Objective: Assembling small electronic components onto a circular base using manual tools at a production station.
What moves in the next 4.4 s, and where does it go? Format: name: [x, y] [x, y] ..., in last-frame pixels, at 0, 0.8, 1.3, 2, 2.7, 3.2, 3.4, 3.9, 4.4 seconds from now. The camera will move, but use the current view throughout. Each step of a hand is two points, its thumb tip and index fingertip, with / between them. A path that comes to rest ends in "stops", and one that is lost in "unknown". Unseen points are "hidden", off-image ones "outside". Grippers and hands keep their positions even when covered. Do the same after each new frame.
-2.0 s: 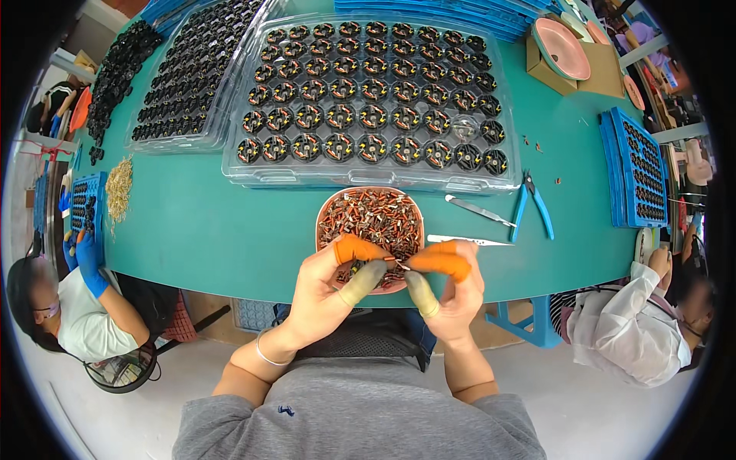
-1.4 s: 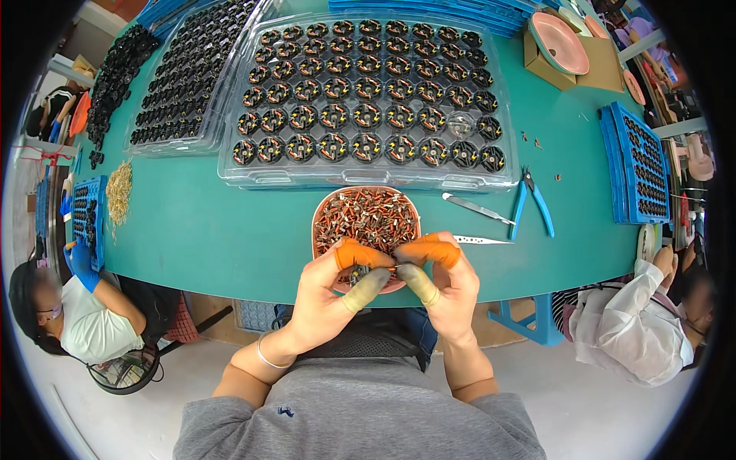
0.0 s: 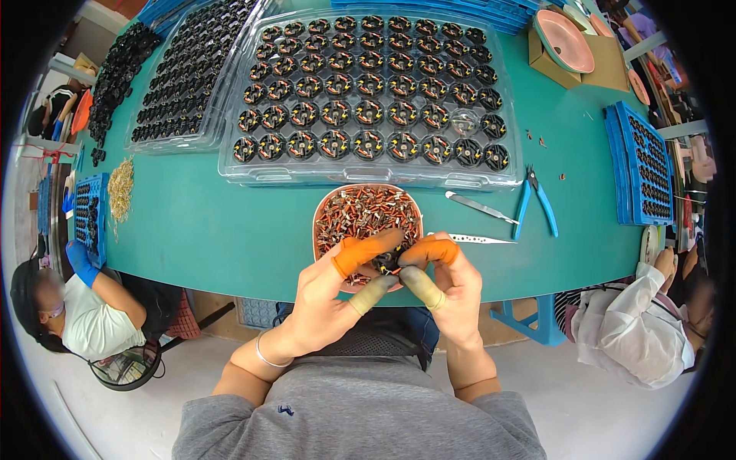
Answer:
black circular base: [388, 262] [383, 262] [382, 266] [377, 256] [376, 253] [377, 254] [379, 259] [391, 266] [391, 254]
left hand: [385, 283]/[387, 237] [383, 286]/[385, 239] [380, 279]/[390, 244] [379, 271]/[376, 233] [379, 271]/[366, 228] [378, 269]/[371, 230] [383, 274]/[373, 234] [388, 284]/[389, 240] [384, 274]/[382, 236]
right hand: [402, 274]/[409, 258] [396, 273]/[405, 256] [398, 274]/[408, 258] [394, 281]/[408, 264] [391, 268]/[406, 257] [390, 276]/[404, 261] [397, 264]/[415, 257] [412, 270]/[421, 248] [405, 268]/[420, 239]

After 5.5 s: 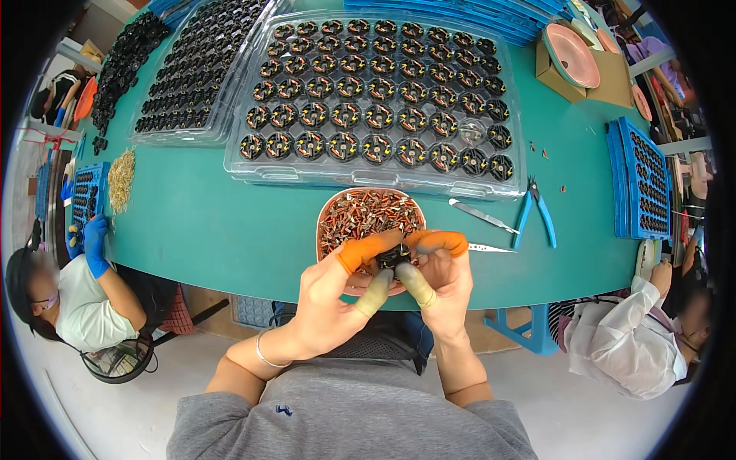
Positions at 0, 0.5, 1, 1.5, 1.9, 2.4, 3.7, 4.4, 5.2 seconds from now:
black circular base: [393, 256] [393, 252] [396, 257] [393, 255] [394, 251] [372, 231] [378, 268] [376, 269] [376, 280]
left hand: [380, 273]/[384, 238] [377, 269]/[383, 235] [384, 273]/[387, 241] [379, 272]/[383, 239] [386, 272]/[384, 234] [369, 247]/[372, 216] [395, 274]/[397, 260] [396, 279]/[399, 267] [397, 281]/[396, 267]
right hand: [397, 271]/[421, 241] [402, 268]/[426, 230] [403, 276]/[427, 230] [402, 272]/[418, 225] [404, 268]/[420, 222] [397, 260]/[407, 218] [405, 270]/[416, 256] stops

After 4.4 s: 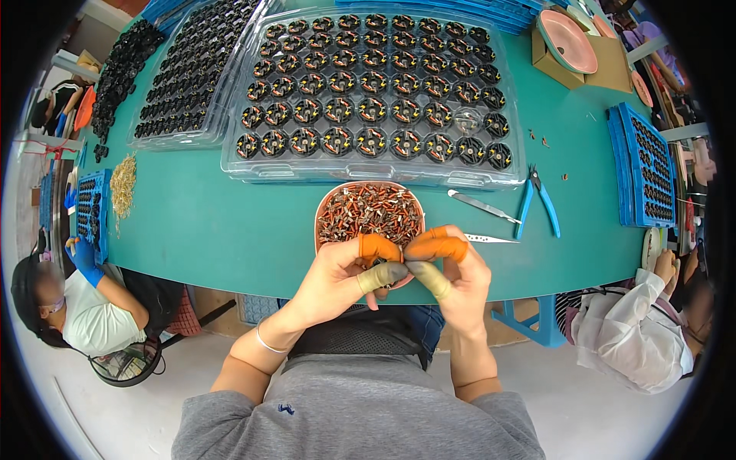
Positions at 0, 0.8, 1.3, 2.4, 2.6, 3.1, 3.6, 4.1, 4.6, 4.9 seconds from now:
black circular base: [375, 263] [374, 274] hidden hidden [391, 250] [385, 246] [389, 246] [389, 258] [393, 258] [395, 249]
left hand: [395, 273]/[398, 261] [396, 275]/[394, 260] [390, 277]/[391, 259] [393, 271]/[391, 225] [387, 272]/[390, 226] [382, 260]/[381, 222] [389, 266]/[387, 224] [388, 274]/[384, 234] [393, 275]/[385, 226] [385, 268]/[385, 232]
right hand: [409, 270]/[417, 254] [405, 267]/[413, 252] [405, 264]/[413, 248] [408, 262]/[410, 246] [405, 261]/[408, 245] [398, 274]/[413, 252] [403, 263]/[417, 247] [407, 263]/[420, 250] [405, 274]/[423, 248] [405, 264]/[422, 239]

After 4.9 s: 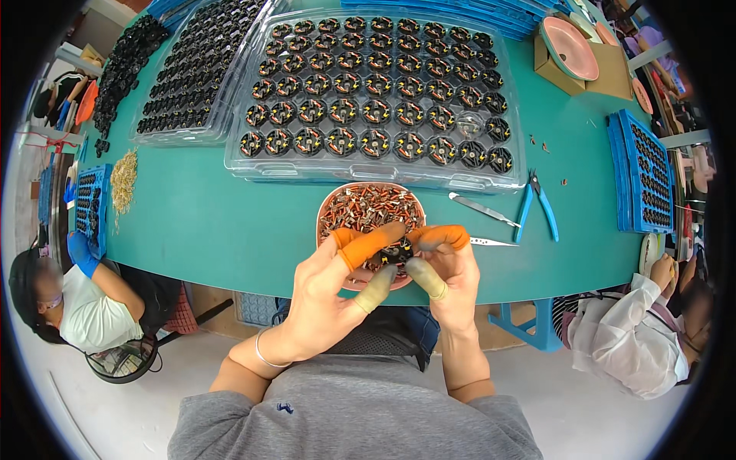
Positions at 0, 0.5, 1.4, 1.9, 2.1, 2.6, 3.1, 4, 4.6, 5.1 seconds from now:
black circular base: [396, 251] [394, 249] [391, 245] [397, 245] [399, 242] [403, 239] [446, 186] [462, 145] [470, 124] [470, 124]
black circular base: [473, 154] [473, 154] [473, 154] [473, 154] [473, 154] [473, 154] [473, 154] [406, 190] [350, 222] [373, 272]
left hand: [385, 269]/[386, 234] [385, 265]/[384, 231] [374, 264]/[377, 234] [385, 264]/[384, 231] [383, 262]/[385, 230] [393, 266]/[389, 226] [431, 207]/[447, 164] [462, 155]/[464, 143] [339, 220]/[353, 200] [379, 261]/[383, 252]
right hand: [405, 265]/[423, 241] [402, 269]/[415, 237] [388, 263]/[413, 239] [403, 266]/[432, 222] [403, 260]/[431, 220] [406, 257]/[430, 212] [442, 230]/[464, 189] [406, 250]/[420, 222] [397, 255]/[399, 238] [399, 263]/[407, 240]

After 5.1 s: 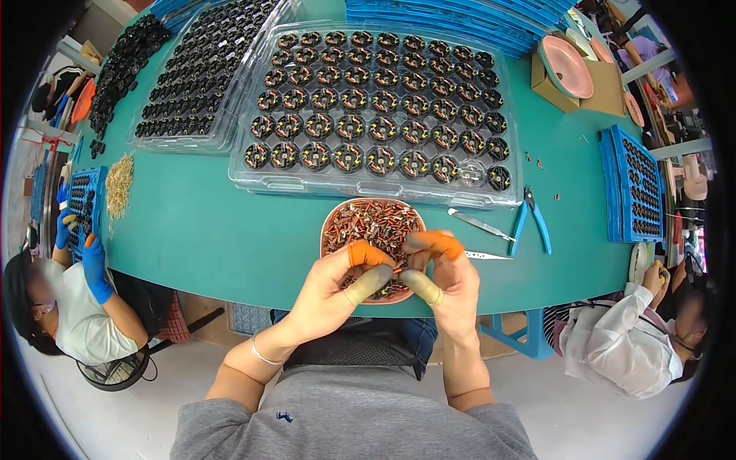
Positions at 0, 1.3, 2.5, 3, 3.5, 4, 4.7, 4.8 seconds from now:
black circular base: [377, 285] [383, 290] [409, 270] [399, 258] [390, 256] [389, 259] stops
small copper coil component: [398, 271] [402, 279] [427, 262] [407, 272] [397, 270] [397, 272] stops
left hand: [383, 275]/[387, 266] [388, 272]/[395, 270] [407, 300]/[407, 253] [397, 281]/[395, 236] [387, 279]/[388, 237] [389, 276]/[383, 238] stops
right hand: [402, 276]/[411, 255] [408, 286]/[420, 275] [428, 263]/[433, 254] [408, 276]/[416, 261] [401, 276]/[411, 263] [403, 276]/[417, 264] stops

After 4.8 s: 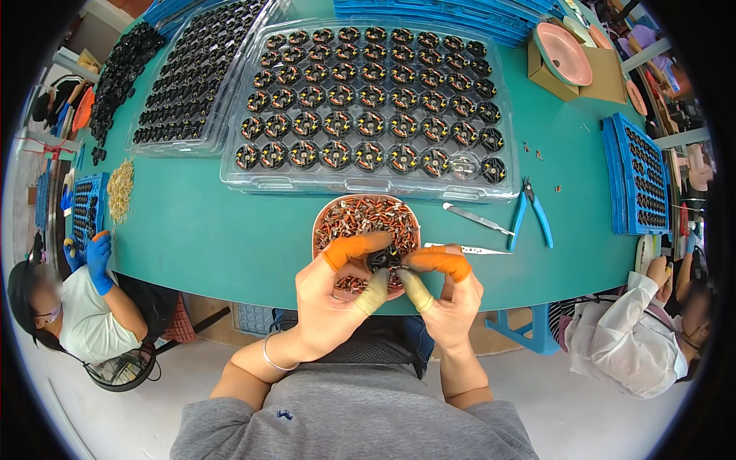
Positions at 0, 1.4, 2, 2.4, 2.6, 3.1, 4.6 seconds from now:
right hand: [399, 275]/[413, 262] [401, 281]/[418, 254] [399, 270]/[424, 241] [399, 271]/[422, 243] [397, 269]/[423, 244] [402, 265]/[423, 232] [403, 275]/[422, 243]

